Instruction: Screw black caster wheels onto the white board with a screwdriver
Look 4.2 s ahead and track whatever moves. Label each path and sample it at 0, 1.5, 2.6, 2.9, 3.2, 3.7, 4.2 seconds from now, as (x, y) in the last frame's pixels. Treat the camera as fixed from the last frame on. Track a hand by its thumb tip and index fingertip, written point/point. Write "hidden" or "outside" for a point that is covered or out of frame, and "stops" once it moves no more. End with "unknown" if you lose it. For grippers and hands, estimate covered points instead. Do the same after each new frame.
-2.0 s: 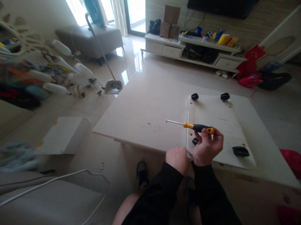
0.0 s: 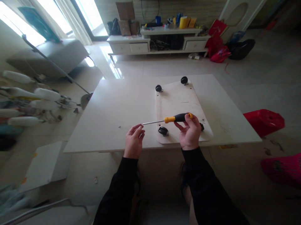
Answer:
yellow and black screwdriver: (174, 119) (175, 119) (185, 121) (179, 122) (175, 122) (170, 124) (166, 127)
small metal screw: (142, 124) (141, 127) (166, 134) hidden hidden hidden hidden
left hand: (144, 126)/(140, 125) (143, 127)/(141, 126) (155, 137)/(156, 132) (157, 135)/(158, 131) (158, 135)/(159, 129) (160, 135)/(161, 128) (161, 135)/(162, 129)
right hand: (186, 114)/(188, 115) (188, 112)/(188, 117) (191, 113)/(196, 109) (178, 117)/(183, 111) (172, 121)/(176, 113) (165, 125)/(169, 116) (162, 129)/(165, 119)

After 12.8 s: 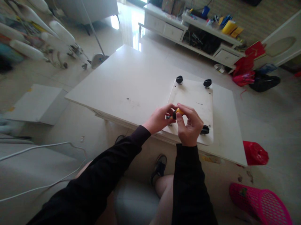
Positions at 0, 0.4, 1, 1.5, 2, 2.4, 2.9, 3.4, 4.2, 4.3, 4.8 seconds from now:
left hand: (175, 120)/(178, 113) (175, 121)/(178, 113) (176, 121)/(179, 111) (176, 121)/(178, 110) (178, 121)/(180, 107) (170, 120)/(174, 115) (162, 122)/(168, 118) (167, 123)/(172, 119) (162, 122)/(172, 118) stops
right hand: (178, 113)/(176, 107) (178, 113)/(178, 110) (173, 114)/(180, 113) (173, 112)/(178, 109) (175, 113)/(180, 111) (171, 113)/(180, 112) (177, 118)/(180, 111) (173, 117)/(179, 112) (176, 112)/(177, 103) (174, 113)/(175, 104) (175, 113)/(178, 105)

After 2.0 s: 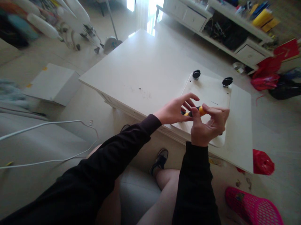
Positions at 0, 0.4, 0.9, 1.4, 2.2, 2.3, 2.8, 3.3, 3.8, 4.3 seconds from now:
left hand: (194, 118)/(198, 103) (183, 116)/(190, 111) (173, 117)/(180, 114) (178, 118)/(184, 115) (174, 117)/(184, 114) stops
right hand: (194, 108)/(200, 107) (189, 109)/(199, 109) (195, 114)/(200, 107) (191, 113)/(198, 108) (195, 107)/(197, 98) (192, 108)/(195, 99) (193, 109)/(199, 100) (198, 109)/(199, 98) (197, 108)/(199, 100) (194, 111)/(201, 100)

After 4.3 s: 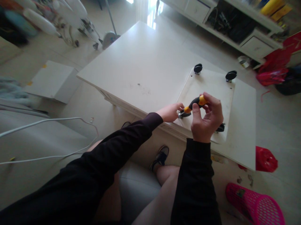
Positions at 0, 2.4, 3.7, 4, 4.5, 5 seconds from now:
yellow and black screwdriver: (192, 106) (190, 106) (191, 130) (192, 129) (190, 124) (201, 130)
white board with black caster wheels: (208, 102) (208, 102) (209, 102) (208, 101) (198, 93) (196, 90)
right hand: (194, 106)/(202, 94) (188, 105)/(206, 98) (188, 128)/(187, 127) (190, 126)/(189, 126) (189, 120)/(187, 120) unknown

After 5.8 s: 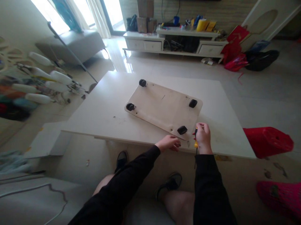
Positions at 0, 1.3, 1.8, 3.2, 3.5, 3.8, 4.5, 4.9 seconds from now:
yellow and black screwdriver: (196, 139) (192, 132) (198, 130) (201, 126) (198, 127) (197, 127) (210, 130) (196, 132)
small metal screw: (114, 117) hidden hidden (168, 132) (167, 132) (166, 132) (177, 132) (179, 133)
left hand: (179, 141)/(180, 142) (115, 119)/(115, 119) (115, 120)/(115, 121) (168, 134)/(165, 131) (169, 134)/(165, 132) (168, 134)/(165, 131) (164, 136)/(164, 128) (165, 142)/(168, 137)
right hand: (196, 124)/(196, 124) (184, 134)/(189, 127) (192, 130)/(193, 126) (215, 122)/(212, 125) (211, 122)/(209, 125) (208, 122)/(209, 126) (214, 129)/(228, 125) (191, 134)/(206, 128)

